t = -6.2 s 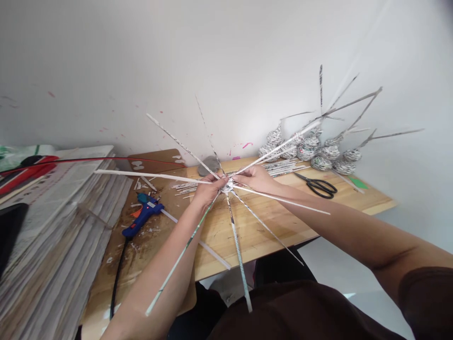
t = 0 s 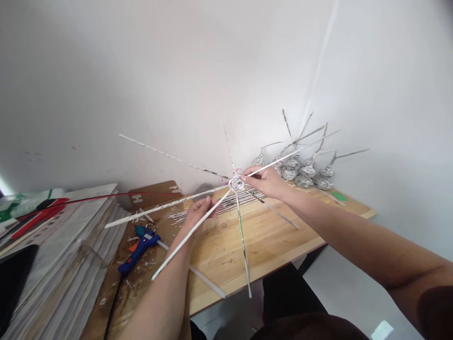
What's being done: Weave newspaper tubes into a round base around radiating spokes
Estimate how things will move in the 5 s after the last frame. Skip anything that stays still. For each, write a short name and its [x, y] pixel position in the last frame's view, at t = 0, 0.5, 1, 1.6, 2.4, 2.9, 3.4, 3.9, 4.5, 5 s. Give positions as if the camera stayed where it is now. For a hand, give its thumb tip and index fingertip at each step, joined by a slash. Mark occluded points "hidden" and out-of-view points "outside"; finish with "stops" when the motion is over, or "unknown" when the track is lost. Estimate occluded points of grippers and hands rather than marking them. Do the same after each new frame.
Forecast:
woven newspaper base with spokes: [236, 182] [243, 189] [234, 207] [234, 221] [233, 226] [232, 224] [235, 218] stops
left hand: [213, 199]/[219, 201] [187, 213]/[184, 208] [232, 207]/[226, 207] [234, 215]/[229, 218] [231, 222]/[228, 224] [230, 217]/[225, 221] [233, 212]/[226, 216] stops
right hand: [241, 179]/[241, 180] [245, 184]/[245, 187] [238, 201]/[235, 204] [234, 214]/[232, 216] [225, 217]/[225, 218] [233, 209]/[237, 209] [239, 210]/[238, 214] [229, 214]/[232, 217] stops

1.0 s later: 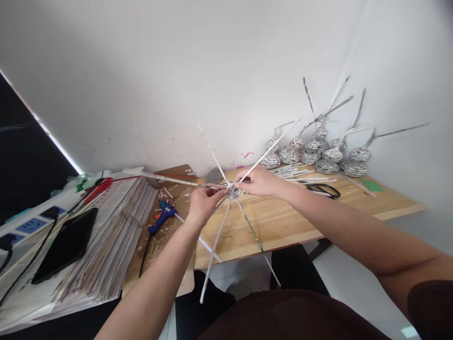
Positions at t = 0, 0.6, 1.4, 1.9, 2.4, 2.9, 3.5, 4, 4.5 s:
woven newspaper base with spokes: [232, 191] [235, 202] [237, 207] [234, 205] [236, 200] [234, 200] [236, 201] stops
left hand: [230, 190]/[226, 190] [233, 197]/[230, 200] [234, 203]/[233, 205] [233, 199]/[229, 202] [234, 194]/[229, 198] stops
right hand: [237, 185]/[234, 187] [235, 196]/[234, 199] [230, 198]/[230, 199] [236, 192]/[240, 192] [240, 194]/[240, 197] [231, 196]/[235, 199] stops

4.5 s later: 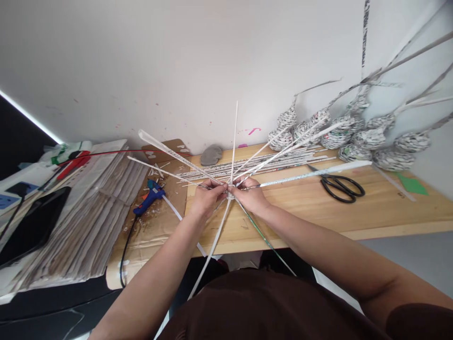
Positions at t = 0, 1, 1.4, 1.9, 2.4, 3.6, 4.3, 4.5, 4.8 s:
right hand: [228, 187]/[231, 186] [231, 183]/[233, 185] [230, 183]/[230, 182] [228, 184]/[230, 182] [228, 184]/[230, 183] [231, 178]/[232, 183] stops

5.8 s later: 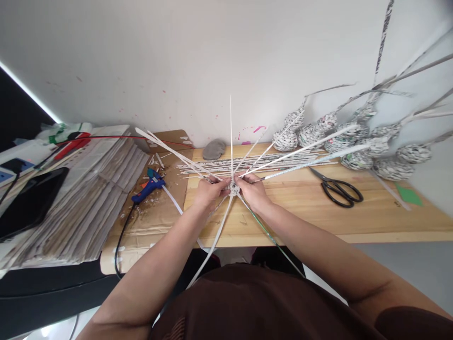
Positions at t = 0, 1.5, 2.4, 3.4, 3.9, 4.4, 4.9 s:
left hand: [235, 179]/[229, 179] [233, 176]/[230, 176] [235, 177]/[229, 176] [233, 178]/[229, 179] [235, 183]/[232, 176] [223, 194]/[218, 197] [221, 175]/[222, 177]

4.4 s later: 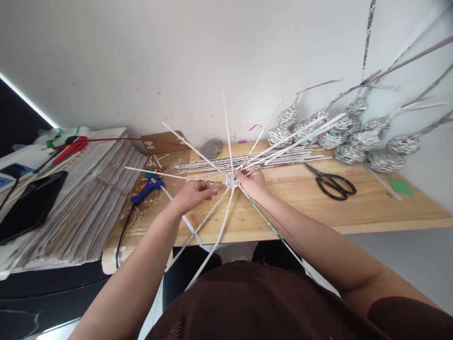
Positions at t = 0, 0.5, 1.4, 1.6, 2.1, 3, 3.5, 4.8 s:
woven newspaper base with spokes: [232, 180] [222, 182] [223, 185] [225, 182] [226, 180] [226, 184] [224, 184] [223, 182]
left hand: [220, 192]/[216, 195] [217, 173]/[219, 175] [220, 177]/[220, 183] [220, 177]/[218, 181] [222, 173]/[222, 178] [227, 181]/[225, 175] [224, 173]/[222, 173] [223, 176]/[219, 173]
right hand: [234, 170]/[234, 177] [223, 173]/[223, 179] [224, 175]/[224, 180] [226, 173]/[226, 178] [225, 174]/[227, 179] [225, 176]/[224, 180] [225, 177]/[227, 183] [225, 175]/[226, 177]

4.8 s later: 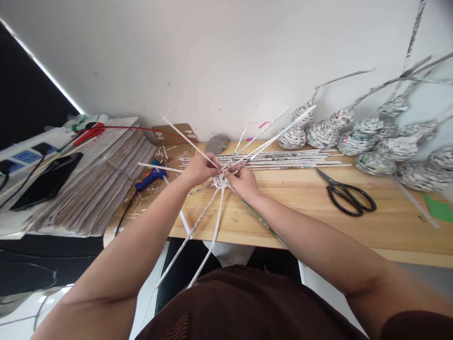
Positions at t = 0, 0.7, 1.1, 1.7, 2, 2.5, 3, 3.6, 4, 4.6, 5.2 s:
woven newspaper base with spokes: [222, 178] [221, 177] [214, 166] [232, 166] [232, 168] [230, 169] [232, 170] stops
left hand: [223, 172]/[218, 169] [225, 171]/[222, 167] [218, 162]/[212, 157] [236, 160]/[229, 157] [233, 164]/[228, 159] [230, 164]/[227, 162] [233, 165]/[229, 161] [236, 162]/[230, 163] [237, 163]/[232, 164] [231, 164]/[231, 163] [235, 162]/[230, 162]
right hand: [225, 172]/[227, 174] [224, 167]/[228, 166] [224, 162]/[217, 168] [234, 157]/[232, 166] [232, 160]/[233, 162] [229, 162]/[228, 160] [232, 161]/[234, 161] [233, 159]/[236, 163] [237, 157]/[239, 167] [234, 160]/[238, 168] [236, 161]/[233, 164]

